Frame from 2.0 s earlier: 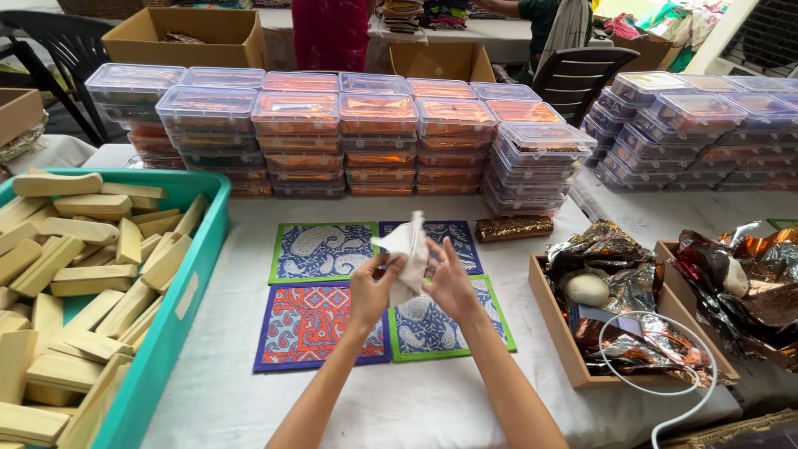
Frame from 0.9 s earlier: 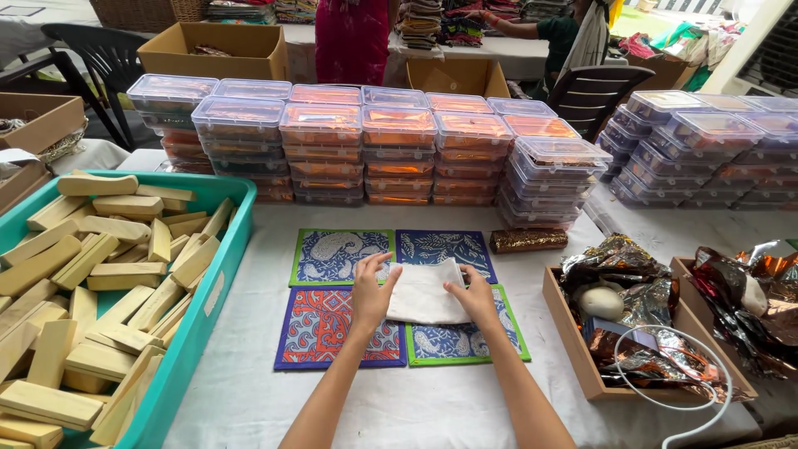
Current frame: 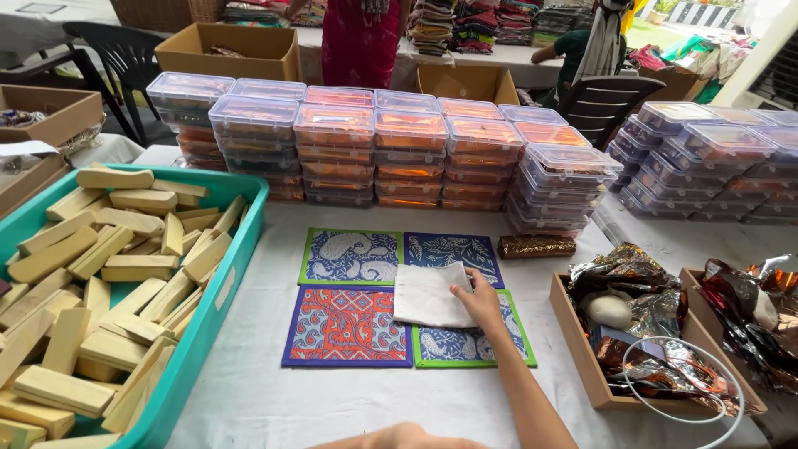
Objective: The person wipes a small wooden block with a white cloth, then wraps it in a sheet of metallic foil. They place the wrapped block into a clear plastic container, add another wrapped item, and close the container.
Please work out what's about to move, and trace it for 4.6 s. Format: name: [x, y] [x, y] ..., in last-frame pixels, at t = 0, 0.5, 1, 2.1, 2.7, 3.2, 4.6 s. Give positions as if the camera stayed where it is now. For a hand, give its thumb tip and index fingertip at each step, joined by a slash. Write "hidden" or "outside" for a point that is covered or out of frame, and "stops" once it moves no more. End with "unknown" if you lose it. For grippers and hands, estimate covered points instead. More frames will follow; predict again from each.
white cloth: [431, 296] [428, 294] [428, 292] [429, 296] [429, 295] [428, 294] [483, 263]
left hand: [466, 395]/[472, 393] [205, 254]/[186, 234] [196, 275]/[177, 252] [165, 296]/[165, 286] [198, 298]/[169, 293] [160, 289]/[123, 275] [429, 268]/[411, 263]
right hand: [450, 285]/[460, 268] [449, 287]/[461, 269] [447, 286]/[458, 268] [447, 289]/[458, 274] [447, 290]/[457, 276] [446, 291]/[454, 277] [497, 253]/[492, 251]

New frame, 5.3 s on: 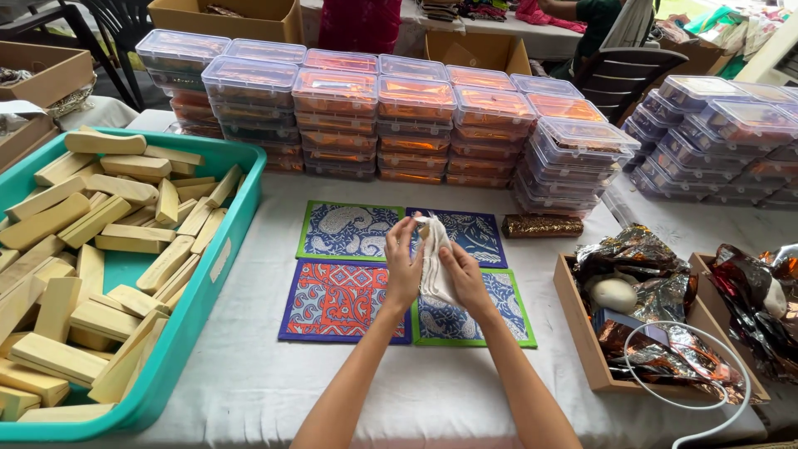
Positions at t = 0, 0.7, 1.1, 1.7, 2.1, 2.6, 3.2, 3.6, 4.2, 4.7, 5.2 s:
white cloth: [435, 259] [510, 241] [459, 240] [502, 238] [481, 241] [465, 249] [470, 237] [454, 249] [490, 233] [476, 235] [462, 244]
small wooden block: [424, 232] [499, 275] [451, 259] [490, 279] [479, 260] [450, 251] [467, 259] [434, 231] [486, 285] [478, 274] [466, 266]
small wooden block: [414, 274] [398, 272] stops
left hand: [428, 243]/[417, 221] [492, 295]/[490, 276] [465, 270]/[422, 221] [479, 286]/[483, 272] [487, 293]/[452, 229] [464, 276]/[443, 228] [475, 281]/[452, 232] [453, 264]/[419, 217] [485, 284]/[487, 277] [483, 292]/[480, 261] [472, 288]/[454, 234]
right hand: [441, 254]/[430, 250] [523, 241]/[502, 241] [471, 242]/[457, 237] [519, 236]/[498, 240] [486, 242]/[467, 236] [477, 243]/[464, 245] [473, 246]/[463, 242] [464, 244]/[454, 240] [505, 237]/[497, 234] [489, 245]/[480, 239] [478, 249]/[466, 241]

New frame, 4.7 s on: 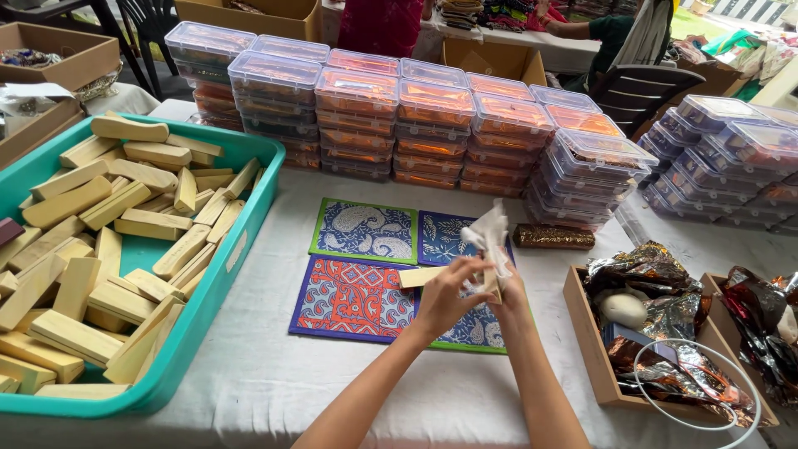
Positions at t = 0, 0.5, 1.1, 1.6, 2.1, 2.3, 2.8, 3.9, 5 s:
white cloth: [489, 243] [474, 251] [469, 252] [459, 248] [503, 244] [484, 252] [468, 255] [458, 262] [474, 254]
small wooden block: [491, 282] [474, 275] [439, 276] [446, 275] [457, 273] stops
small wooden block: [421, 277] [421, 277] [421, 277] [470, 267] [508, 294] [498, 281] [473, 250] hidden hidden
left hand: [496, 300]/[496, 269] [484, 296]/[470, 240] [433, 282]/[430, 258] [457, 273]/[445, 257] [495, 301]/[490, 255] [490, 293]/[471, 234] [468, 277]/[441, 223] [453, 277]/[433, 223] [469, 285]/[429, 235]
right hand: [501, 254]/[492, 247] [490, 257]/[478, 249] [484, 251]/[482, 245] [480, 252]/[465, 244] [515, 246]/[498, 240] [497, 250]/[480, 244] [477, 250]/[466, 247] [468, 255]/[459, 251] [485, 252]/[474, 249]

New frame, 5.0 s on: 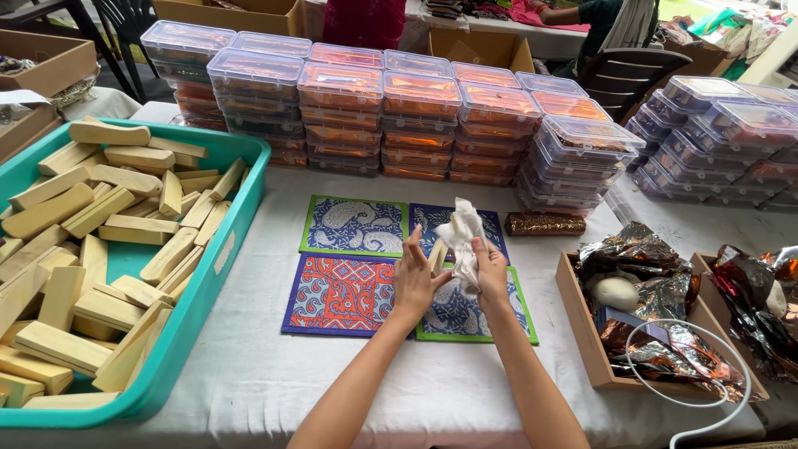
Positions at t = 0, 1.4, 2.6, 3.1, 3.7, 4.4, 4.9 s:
white cloth: [464, 242] [466, 245] [466, 247] [442, 253] [485, 247] [429, 246] [459, 230]
small wooden block: [438, 256] [438, 256] [438, 256] [438, 256] [438, 256] [448, 253] [454, 252]
small wooden block: hidden [449, 227] hidden hidden [455, 253] [423, 290] [423, 290]
left hand: [460, 273]/[418, 224] [452, 264]/[421, 212] [469, 273]/[457, 233] [439, 269]/[423, 221] [459, 254]/[443, 228] [418, 247]/[418, 238] [442, 251]/[438, 230]
right hand: [475, 240]/[464, 238] [476, 238]/[464, 240] [484, 239]/[464, 238] [454, 246]/[446, 244] [500, 237]/[490, 236] [437, 264]/[435, 241] [468, 243]/[465, 232]

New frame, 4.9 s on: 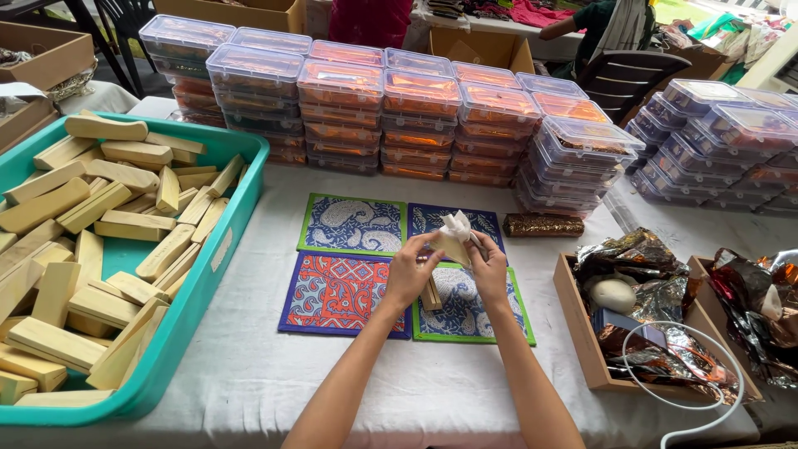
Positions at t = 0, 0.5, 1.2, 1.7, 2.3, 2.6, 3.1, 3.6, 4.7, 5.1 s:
white cloth: [458, 228] [483, 230] [462, 239] [453, 244] [365, 209] [274, 243] [270, 258] stops
small wooden block: [455, 249] [482, 262] [463, 259] [457, 266] [443, 259] [443, 256] [442, 256] [484, 250] [465, 243] [435, 262]
small wooden block: [430, 292] [430, 292] [430, 292] [430, 292] [430, 292] [430, 292] [430, 292] [430, 267] [459, 247] [439, 269]
left hand: [441, 249]/[437, 228] [478, 279]/[465, 255] [465, 278]/[454, 231] [449, 260]/[435, 228] [372, 215]/[367, 211] [278, 233]/[221, 248] [425, 244]/[414, 241] [426, 264]/[408, 235] [455, 270]/[441, 247] [421, 280]/[422, 253]
right hand: [467, 241]/[464, 231] [499, 237]/[486, 234] [476, 240]/[458, 236] [468, 251]/[471, 239] [451, 241]/[445, 227] [447, 249]/[447, 237] [439, 268]/[447, 245] [477, 245]/[492, 230] [463, 243]/[469, 219] [445, 280]/[445, 256]

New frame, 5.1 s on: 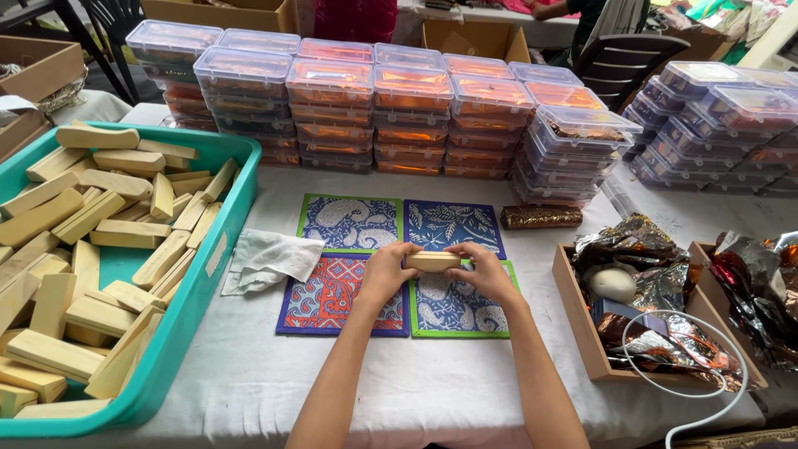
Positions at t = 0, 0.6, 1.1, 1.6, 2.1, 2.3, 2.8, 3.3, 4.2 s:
left hand: [420, 275]/[421, 248] [417, 270]/[414, 245] [418, 274]/[416, 250] [417, 270]/[413, 227] [417, 282]/[409, 236] [424, 272]/[403, 222] [451, 256]/[450, 244] [523, 261]/[521, 253] [585, 257]/[588, 259]
right hand: [444, 275]/[444, 250] [448, 270]/[446, 245] [451, 276]/[449, 252] [452, 274]/[449, 249] [452, 279]/[453, 242] [464, 254]/[472, 227] [500, 255]/[508, 228] [592, 260]/[608, 237] [591, 289]/[615, 261]

